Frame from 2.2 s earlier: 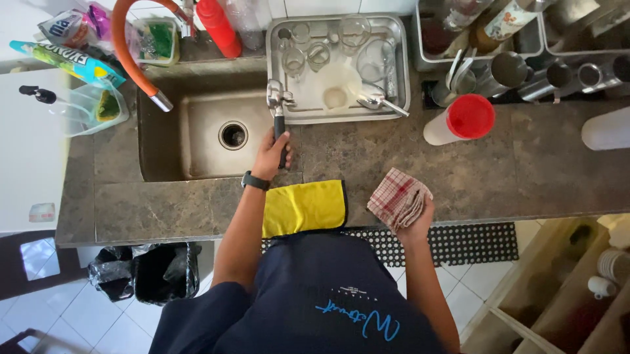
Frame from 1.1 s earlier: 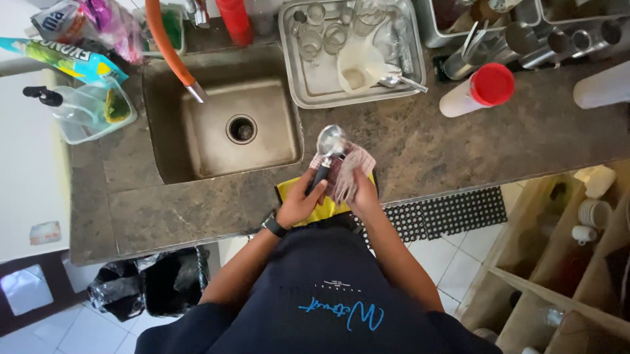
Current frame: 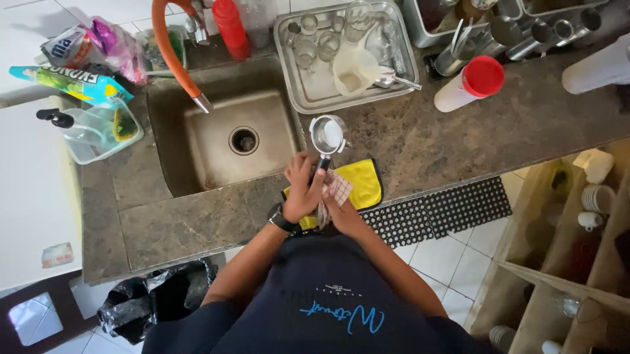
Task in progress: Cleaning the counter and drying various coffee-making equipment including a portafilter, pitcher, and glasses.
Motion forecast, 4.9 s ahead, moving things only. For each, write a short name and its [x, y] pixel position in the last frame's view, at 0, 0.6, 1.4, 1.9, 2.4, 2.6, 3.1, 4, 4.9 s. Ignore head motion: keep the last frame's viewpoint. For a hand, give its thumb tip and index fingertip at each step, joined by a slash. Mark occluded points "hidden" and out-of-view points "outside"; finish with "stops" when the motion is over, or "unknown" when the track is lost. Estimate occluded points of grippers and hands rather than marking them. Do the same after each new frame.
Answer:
portafilter with black handle: [325, 152] [343, 148] [311, 149] [311, 143] [328, 152] [332, 153] [332, 154] [340, 166] [339, 158]
red and white checkered cloth: [335, 191] [346, 201] [344, 199] [344, 206] [351, 209] [342, 207] [346, 206] [345, 210] [338, 217]
left hand: [322, 168]/[324, 163] [336, 163]/[341, 156] [325, 166]/[314, 150] [312, 158]/[316, 149] [331, 169]/[338, 170] [336, 168]/[346, 171] [329, 170]/[338, 176] [345, 183]/[340, 172] [340, 175]/[343, 178]
right hand: [321, 193]/[320, 178] [328, 203]/[331, 188] [330, 199]/[331, 196] [336, 205]/[341, 188] [339, 213]/[343, 196] [327, 221]/[339, 200] [334, 210]/[334, 193] [338, 209]/[336, 210] [335, 208]/[333, 215]

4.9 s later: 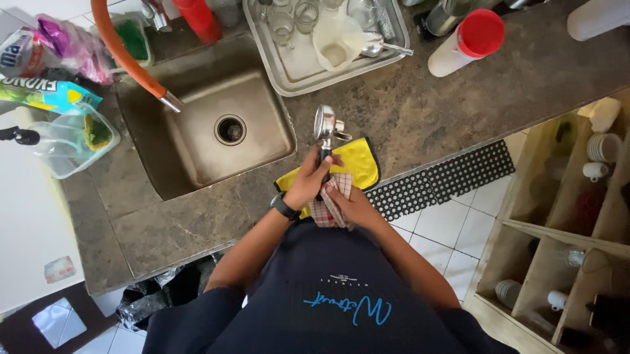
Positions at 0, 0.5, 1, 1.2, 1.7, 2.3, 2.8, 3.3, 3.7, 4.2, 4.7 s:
portafilter with black handle: [326, 138] [301, 110] [301, 73] [295, 61] [303, 57] [303, 57] [301, 57] [299, 60] [301, 59] [301, 60] [302, 66]
red and white checkered cloth: [332, 200] [359, 191] [389, 158] [393, 151] [397, 146] [393, 146] stops
left hand: [329, 157]/[333, 159] [305, 135]/[304, 139] [300, 105]/[289, 109] [293, 97]/[282, 96] [294, 93]/[285, 87] [295, 93]/[284, 84] [297, 93]/[285, 83] [294, 95]/[283, 84] [295, 95]/[285, 86] [298, 96]/[285, 86] [303, 100]/[290, 92]
right hand: [328, 191]/[327, 198] [355, 188]/[355, 188] [386, 154]/[384, 155] [387, 148]/[387, 155] [392, 141]/[391, 147] [387, 142]/[387, 143] [389, 143]/[389, 143] [388, 144]/[388, 147] stops

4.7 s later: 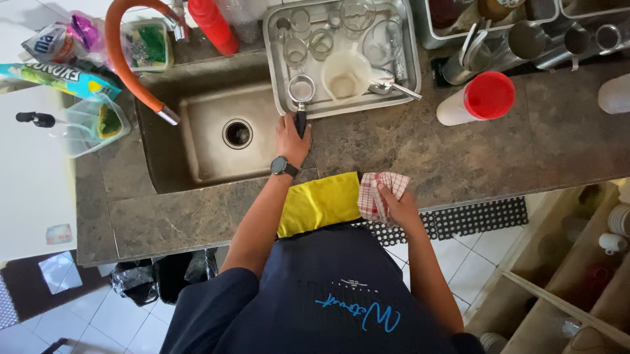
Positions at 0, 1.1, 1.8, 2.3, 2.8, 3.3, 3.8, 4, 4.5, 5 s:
red and white checkered cloth: [381, 196] [381, 193] [385, 187] [380, 188] [388, 179] [399, 164] [390, 161] stops
yellow cloth with black trim: [316, 204] [316, 204] [294, 201] [261, 198] [254, 199] stops
translucent plastic measuring pitcher: [345, 76] [345, 76] [345, 76] [345, 76] [345, 76] [350, 72] [351, 78] [348, 85] [341, 93] [342, 97]
left hand: [307, 126]/[296, 116] [311, 136]/[295, 138] [296, 216]/[298, 194] [305, 209]/[306, 187] [342, 141]/[333, 116] [351, 95]/[350, 47] [354, 107]/[351, 55] [356, 113]/[345, 61] [349, 119]/[333, 71] [352, 124]/[334, 75]
right hand: [378, 186]/[380, 191] [380, 184]/[382, 182] [390, 180]/[394, 181] [385, 178]/[389, 174] [415, 168]/[399, 161] [406, 165]/[403, 160] [392, 127]/[407, 111] [400, 100]/[405, 84] [409, 97]/[405, 101] [414, 97]/[412, 97]

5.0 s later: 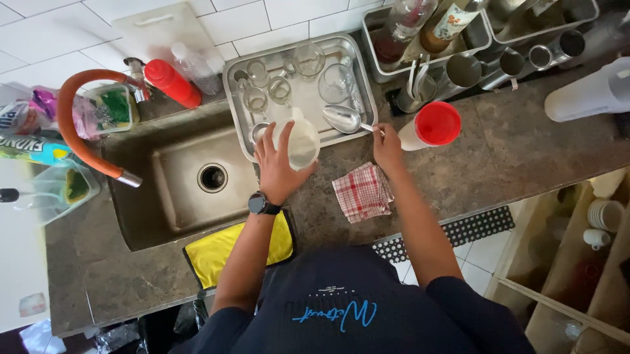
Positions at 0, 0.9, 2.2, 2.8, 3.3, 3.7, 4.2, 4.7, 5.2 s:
red and white checkered cloth: [362, 193] [352, 188] [339, 213] [337, 232] [305, 253] [342, 227] [336, 232] [322, 281] [342, 262]
translucent plastic measuring pitcher: [297, 144] [310, 163] [301, 236] [301, 226] [278, 213] [293, 226] [296, 227] [304, 222] [307, 233]
left hand: [317, 162]/[293, 120] [322, 182]/[295, 142] [307, 242]/[304, 187] [301, 225]/[299, 187] [310, 224]/[277, 184] [299, 236]/[277, 196] [311, 240]/[270, 183] [311, 236]/[291, 186] [310, 248]/[302, 203]
right hand: [376, 128]/[375, 127] [351, 186]/[374, 177] [359, 207]/[352, 207] [341, 216]/[337, 226] [318, 234]/[316, 227] [353, 216]/[348, 211] [338, 230]/[337, 220] [332, 253]/[346, 223] [345, 238]/[342, 238]

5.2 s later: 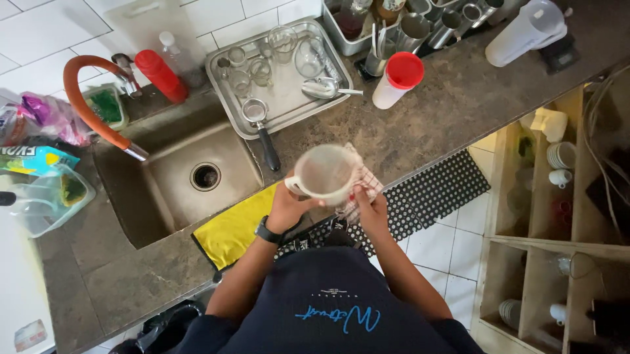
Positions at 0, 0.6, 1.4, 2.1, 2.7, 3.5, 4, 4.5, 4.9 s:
red and white checkered cloth: [362, 187] [354, 204] [364, 211] [349, 199] [361, 188] [372, 189] [360, 206] [355, 201] [346, 194]
translucent plastic measuring pitcher: [326, 173] [332, 179] [342, 188] [319, 178] [328, 169] [339, 183] [327, 174] [314, 172] [313, 165]
left hand: [326, 205]/[311, 167] [329, 208]/[317, 177] [330, 207]/[318, 178] [288, 161]/[308, 155] [292, 157]/[307, 153] [330, 236]/[331, 160] [335, 215]/[316, 159] [295, 185]/[311, 161] [323, 181]/[303, 157]
right hand: [354, 190]/[351, 193] [365, 182]/[346, 176] [379, 181]/[364, 177] [345, 195]/[340, 189] [362, 174]/[359, 174] [367, 190]/[359, 189] [367, 195]/[363, 189] [354, 182]/[358, 188] [339, 191]/[340, 178]

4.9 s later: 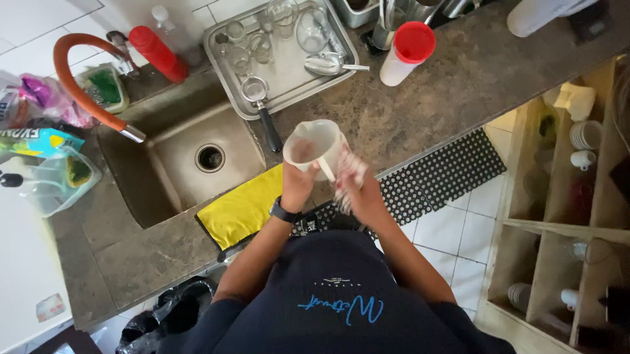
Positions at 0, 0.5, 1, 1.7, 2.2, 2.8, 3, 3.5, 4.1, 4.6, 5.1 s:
red and white checkered cloth: [349, 177] [362, 183] [361, 205] [399, 175] [430, 152] [447, 143] [404, 152] [354, 157] [363, 158] [350, 135] [336, 149]
translucent plastic measuring pitcher: [314, 147] [328, 172] [337, 171] [367, 118] [407, 102] [401, 101] stops
small clear glass: [239, 59] [239, 59] [239, 59] [239, 59] [239, 59] [239, 59] [239, 59] [239, 59] [231, 51] [254, 78] [298, 136]
left hand: [325, 164]/[306, 138] [339, 191]/[320, 152] [343, 205]/[324, 160] [371, 143]/[347, 116] [411, 128]/[390, 100] [326, 143]/[314, 132] [284, 132]/[275, 128] [257, 68]/[227, 57] [247, 67]/[233, 56] [259, 105]/[245, 77] [320, 157]/[307, 126]
right hand: [342, 174]/[344, 159] [364, 157]/[348, 159] [369, 170]/[350, 174] [423, 162]/[408, 163] [453, 142]/[436, 141] [461, 139]/[459, 142] [416, 152]/[414, 154] [370, 150]/[362, 155] [380, 151]/[370, 154] [376, 130]/[357, 125] [345, 140]/[335, 145]

